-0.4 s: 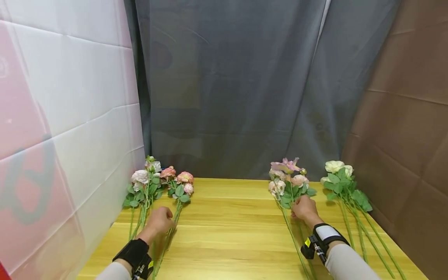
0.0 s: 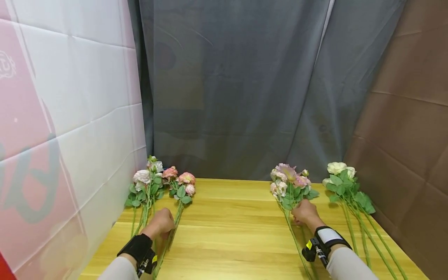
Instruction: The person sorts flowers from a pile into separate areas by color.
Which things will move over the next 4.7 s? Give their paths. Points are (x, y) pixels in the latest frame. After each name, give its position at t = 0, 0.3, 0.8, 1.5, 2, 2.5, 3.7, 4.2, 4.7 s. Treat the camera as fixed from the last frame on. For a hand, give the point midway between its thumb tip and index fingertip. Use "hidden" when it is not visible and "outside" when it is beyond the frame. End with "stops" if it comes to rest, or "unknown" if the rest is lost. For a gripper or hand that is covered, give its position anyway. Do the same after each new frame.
coral two-bloom peony stem: (182, 194) (180, 188) (200, 176) (232, 174) (247, 176) (249, 197) stops
short light pink peony sprig: (190, 191) (190, 191) (190, 191) (190, 191) (190, 191) (180, 197) (210, 164) (230, 167) (241, 167)
left hand: (176, 226) (176, 220) (202, 211) (239, 209) (204, 209) (176, 231) (218, 211) (237, 218) (204, 216)
right hand: (302, 216) (303, 213) (260, 215) (237, 238) (259, 236) (271, 242) (239, 221) (235, 219) (247, 219)

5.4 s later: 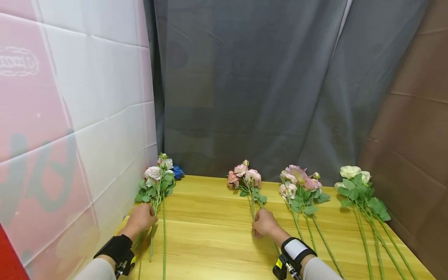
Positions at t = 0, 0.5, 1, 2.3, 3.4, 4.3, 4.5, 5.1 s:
pale blush peony with bud: (154, 177) (153, 176) (157, 156) (226, 160) (207, 188) stops
long-stemmed white rose: (167, 167) (167, 167) (167, 167) (167, 167) (167, 167) (172, 153) (188, 152) (207, 152)
left hand: (157, 218) (159, 217) (170, 209) (235, 216) (166, 227) (186, 220) (201, 218) (225, 217)
right hand: (264, 226) (268, 221) (274, 220) (237, 234) (231, 237) (235, 233) (227, 233) (233, 237)

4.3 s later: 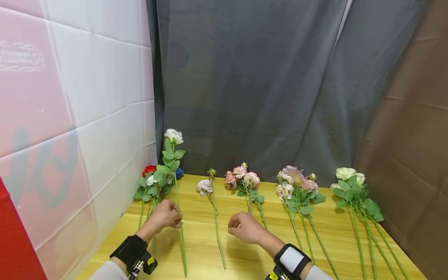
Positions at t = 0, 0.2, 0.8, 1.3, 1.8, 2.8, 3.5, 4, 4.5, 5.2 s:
long-stemmed white rose: (173, 152) (188, 152) (206, 151) (205, 176) (197, 171) stops
white multi-bloom flower sprig: (155, 184) (155, 184) (155, 184) (155, 184) (160, 183) (213, 158) (207, 175) (201, 180) stops
blue rose: (180, 173) (180, 173) (180, 173) (180, 173) (180, 173) (180, 173) (180, 173) (180, 173) (172, 167) (185, 145)
left hand: (185, 217) (200, 215) (223, 215) (174, 216) (162, 221) (217, 209) (159, 217) unknown
right hand: (232, 231) (225, 230) (231, 234) (231, 240) (231, 235) (214, 225) (215, 233) (210, 239) (212, 232) (196, 239)

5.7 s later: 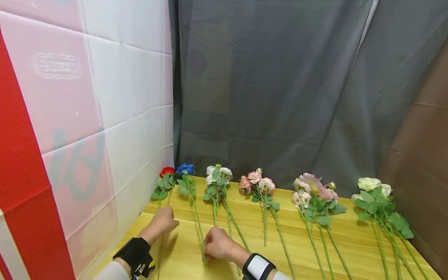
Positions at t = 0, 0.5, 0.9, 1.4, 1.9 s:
blue rose: (179, 172) (179, 172) (192, 139) (199, 171) hidden
left hand: (181, 224) (166, 229) (184, 220) (183, 223) unknown
right hand: (212, 253) (210, 247) (192, 242) (196, 258) unknown

